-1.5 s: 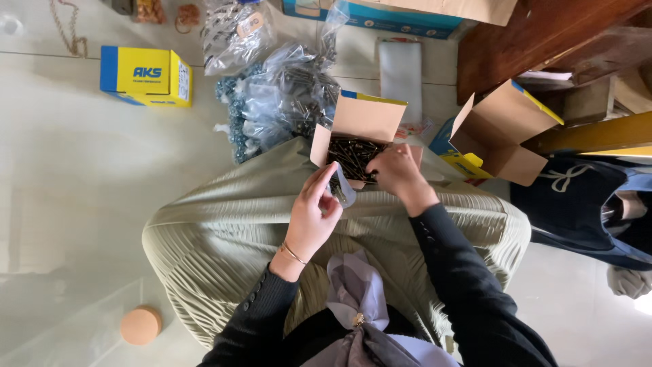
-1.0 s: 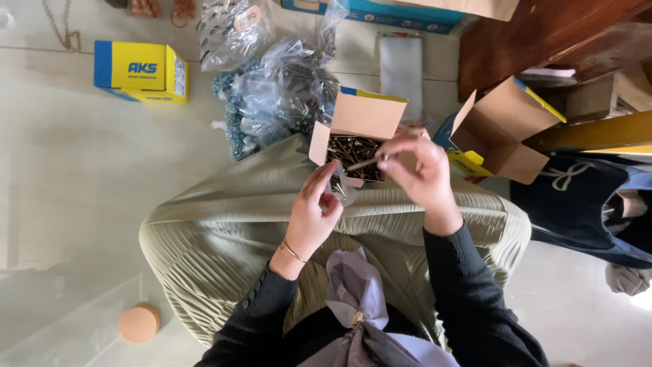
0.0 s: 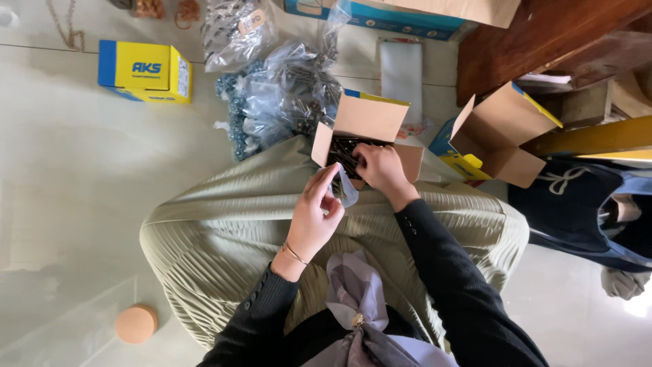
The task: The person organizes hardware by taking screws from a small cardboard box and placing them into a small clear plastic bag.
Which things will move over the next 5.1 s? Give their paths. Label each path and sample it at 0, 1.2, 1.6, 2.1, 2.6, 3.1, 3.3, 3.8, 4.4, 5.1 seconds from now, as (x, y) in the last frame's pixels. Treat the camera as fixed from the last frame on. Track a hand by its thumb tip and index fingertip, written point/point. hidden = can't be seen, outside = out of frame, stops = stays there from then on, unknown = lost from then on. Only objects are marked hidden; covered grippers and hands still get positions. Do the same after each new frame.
long brass screw: hidden hidden hidden hidden hidden (381, 158) (388, 159) (395, 156) (348, 184) hidden
right hand: (360, 165)/(358, 156) (348, 167)/(348, 155) (350, 163)/(350, 157) (354, 182)/(345, 174) (360, 170)/(362, 167) (386, 164)/(384, 156) (396, 164)/(391, 156) (405, 160)/(401, 156) (362, 184)/(355, 182) (365, 168)/(363, 155)

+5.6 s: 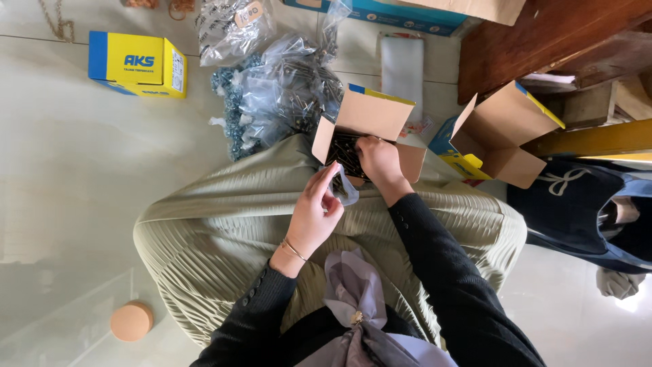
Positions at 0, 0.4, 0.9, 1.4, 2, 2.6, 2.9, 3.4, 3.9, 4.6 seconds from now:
right hand: (360, 150)/(362, 149) (379, 138)/(383, 137) (362, 162)/(363, 157) (386, 152)/(385, 165) (376, 156)/(374, 160) (359, 191)/(349, 182) (372, 165)/(369, 150) (352, 168)/(360, 165) (344, 179)/(348, 168) (368, 158)/(365, 158)

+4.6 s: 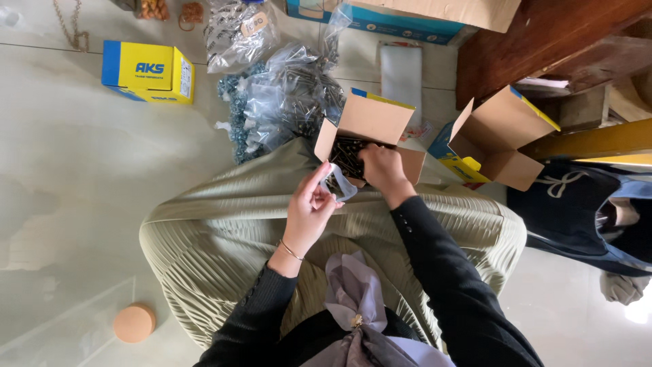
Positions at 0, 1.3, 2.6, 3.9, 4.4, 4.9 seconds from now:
small clear plastic bag: (338, 183) (341, 187) (340, 187) (275, 103) (266, 111) (255, 104)
left hand: (330, 199)/(326, 164) (334, 202)/(330, 167) (332, 203)/(330, 167) (279, 98)/(281, 100) (257, 100)/(254, 96) (315, 140)/(301, 110)
right hand: (368, 162)/(364, 162) (360, 164)/(361, 158) (362, 160)/(362, 153) (416, 152)/(416, 144) (423, 141)/(427, 130) (398, 139)/(405, 132)

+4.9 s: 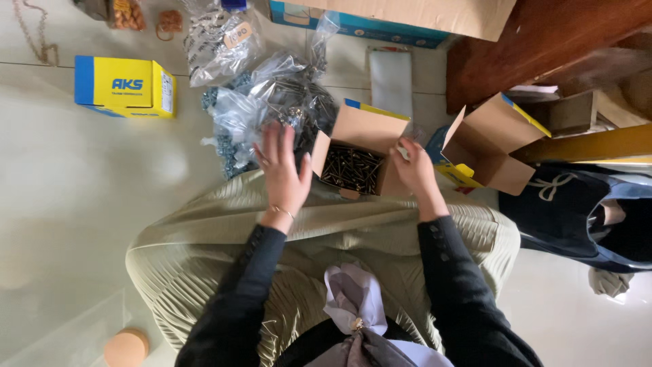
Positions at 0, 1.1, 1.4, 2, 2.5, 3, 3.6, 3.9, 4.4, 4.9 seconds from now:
small clear plastic bag: hidden hidden (394, 119) (402, 155) (378, 218) (337, 225) (328, 190) stops
left hand: (307, 154)/(291, 126) (291, 178)/(281, 161) (292, 178)/(283, 161) (327, 199)/(285, 172) (349, 241)/(348, 236) (345, 227)/(331, 227) (306, 222)/(315, 197) (309, 223)/(316, 195) (306, 223)/(315, 196) (307, 218)/(314, 191)
right hand: (391, 149)/(398, 140) (389, 133)/(391, 125) (390, 134)/(394, 131) (404, 173)/(416, 180) (416, 184)/(426, 182) (349, 222)/(350, 220) (346, 214)/(342, 199) (343, 206)/(348, 200) (373, 180)/(376, 180) (387, 173)/(396, 154)

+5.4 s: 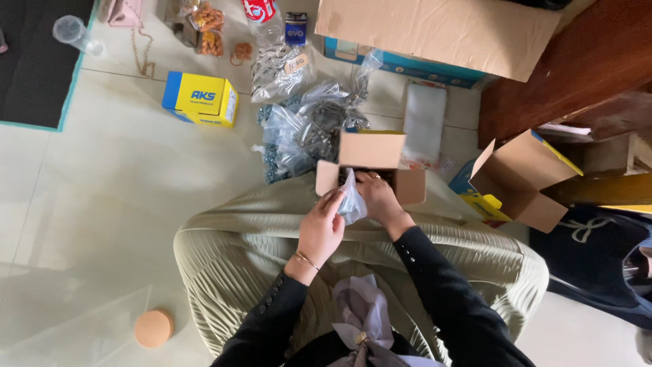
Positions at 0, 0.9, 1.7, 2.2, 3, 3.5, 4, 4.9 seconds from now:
small clear plastic bag: (350, 199) (348, 201) (362, 205) (358, 218) (346, 176) (340, 164) (346, 170) (345, 174)
left hand: (336, 215)/(346, 191) (333, 218)/(343, 193) (356, 233)/(366, 206) (347, 235)/(358, 213) (334, 191)/(349, 168) (328, 179)/(337, 155) (338, 184)/(348, 163) (335, 187)/(345, 167)
right hand: (353, 197)/(351, 191) (352, 178)/(353, 176) (364, 235)/(369, 225) (364, 249)/(365, 236) (371, 175)/(370, 175) (366, 175)/(368, 176) (356, 177)/(350, 167) (376, 162)/(377, 159)

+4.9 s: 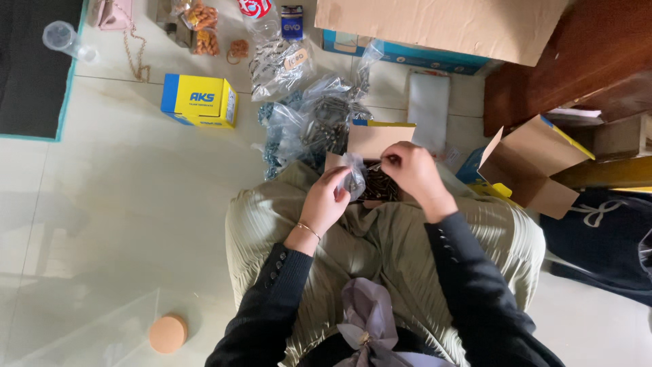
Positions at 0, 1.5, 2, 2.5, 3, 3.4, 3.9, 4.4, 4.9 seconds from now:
small clear plastic bag: (352, 176) (355, 176) (355, 177) (358, 179) (353, 178) (356, 189) stops
right hand: (383, 161)/(384, 158) (376, 196)/(380, 187) (372, 194)/(377, 200) (372, 195)/(371, 179) (368, 187)/(375, 180) (374, 181)/(374, 188) (375, 183)/(376, 183) (371, 182)/(372, 176) (384, 185)/(386, 187)

